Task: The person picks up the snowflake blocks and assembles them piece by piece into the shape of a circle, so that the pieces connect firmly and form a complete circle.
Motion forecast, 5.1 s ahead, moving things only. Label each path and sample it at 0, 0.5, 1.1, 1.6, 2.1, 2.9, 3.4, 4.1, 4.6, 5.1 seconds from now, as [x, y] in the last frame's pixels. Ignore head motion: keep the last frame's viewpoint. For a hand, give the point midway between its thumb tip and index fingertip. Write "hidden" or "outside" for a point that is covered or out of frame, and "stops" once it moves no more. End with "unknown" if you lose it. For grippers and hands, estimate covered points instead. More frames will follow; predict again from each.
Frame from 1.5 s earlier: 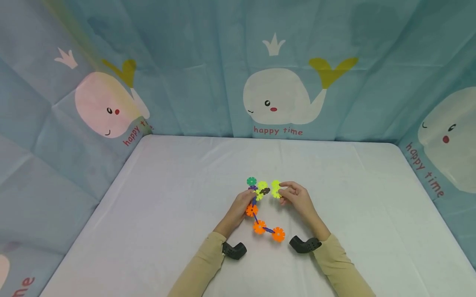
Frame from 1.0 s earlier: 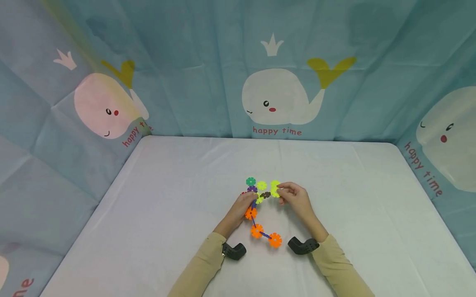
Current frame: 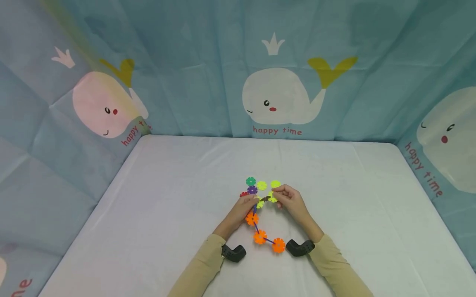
chain of orange, blue and yellow snowflake blocks: [252, 219] [241, 223] [240, 221] [247, 223] [252, 227] [250, 233] [250, 234] [244, 232] stops
neon yellow snowflake block: [273, 197] [259, 197] [257, 194] [259, 193] [260, 197] [256, 199] [256, 200] [251, 199] stops
purple snowflake block: [252, 190] [252, 190] [260, 199] [271, 195] [271, 195] [266, 197] [266, 198] [260, 196] [255, 195] [256, 197]
neon yellow snowflake block: [262, 185] [262, 185] [262, 185] [262, 185] [262, 185] [262, 185] [262, 185] [262, 185] [261, 188] [269, 198]
left hand: [253, 205] [244, 202] [241, 201] [244, 203] [248, 201] [249, 204] [249, 205] [245, 203] stops
right hand: [270, 195] [260, 190] [256, 205] [265, 198] [266, 197] [263, 200] [261, 201] [258, 199] [257, 200] [261, 199]

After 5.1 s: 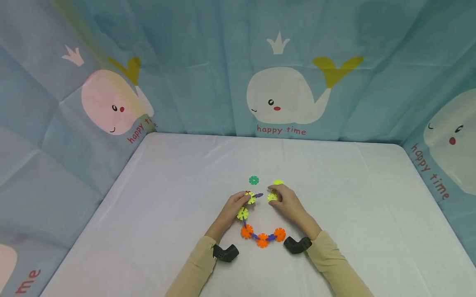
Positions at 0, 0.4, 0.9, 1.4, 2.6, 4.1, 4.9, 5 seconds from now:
chain of orange, blue and yellow snowflake blocks: [247, 232] [248, 233] [248, 234] [248, 235] [247, 237] [258, 245] [254, 242] [254, 242]
neon yellow snowflake block: [251, 198] [252, 199] [253, 200] [252, 201] [253, 204] [242, 214] [238, 213] [238, 213]
purple snowflake block: [259, 196] [260, 196] [261, 197] [260, 198] [260, 202] [246, 206] [242, 205] [242, 205]
neon yellow snowflake block: [272, 197] [271, 196] [269, 196] [268, 197] [268, 200] [251, 199] stops
red snowflake block: [248, 193] [248, 193] [248, 193] [248, 193] [248, 193] [248, 193] [255, 202] [257, 203]
right hand: [264, 198] [269, 193] [266, 195] [265, 198] [265, 201] [251, 197] [249, 205] [249, 205]

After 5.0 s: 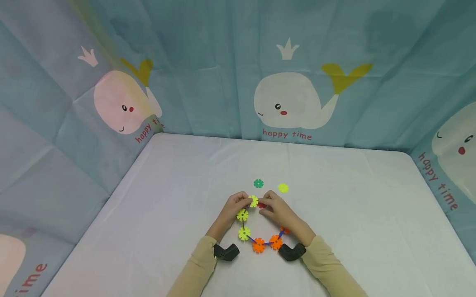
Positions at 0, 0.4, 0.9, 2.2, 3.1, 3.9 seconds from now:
right hand: [253, 208] [260, 206] [262, 201] [261, 203] [272, 192] [273, 198]

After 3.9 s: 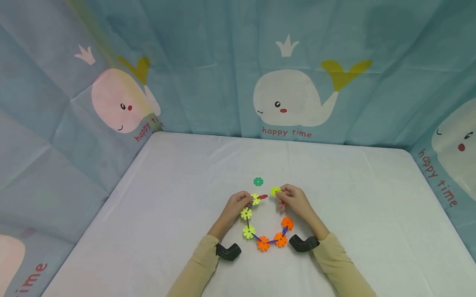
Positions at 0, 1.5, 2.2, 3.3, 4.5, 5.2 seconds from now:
chain of orange, blue and yellow snowflake blocks: [263, 243] [267, 243] [275, 242] [273, 241] [276, 240] [268, 242]
neon yellow snowflake block: [246, 214] [246, 215] [246, 225] [244, 225] [245, 229] [238, 225]
purple snowflake block: [250, 205] [250, 206] [246, 217] [245, 217] [245, 220] [238, 217]
neon yellow snowflake block: [255, 199] [255, 200] [248, 209] [246, 208] [245, 211] [240, 208]
red snowflake block: [263, 196] [261, 196] [252, 201] [250, 201] [250, 203] [245, 201]
neon yellow snowflake block: [276, 191] [268, 195] [258, 196] [256, 196] [256, 198] [252, 198]
green snowflake block: [258, 181] [258, 181] [258, 181] [269, 193] [265, 197] [260, 196]

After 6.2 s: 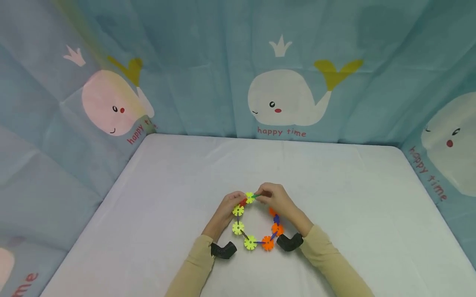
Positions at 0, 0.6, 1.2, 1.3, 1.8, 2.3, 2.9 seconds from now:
chain of orange, blue and yellow snowflake blocks: [268, 243] [272, 240] [275, 238] [275, 238] [274, 240] [275, 242] [280, 231]
neon yellow snowflake block: [238, 228] [241, 229] [244, 232] [244, 232] [243, 233] [243, 233] [249, 232]
right hand: [252, 198] [274, 207] [265, 200] [265, 200] [266, 203] [265, 203] [273, 211]

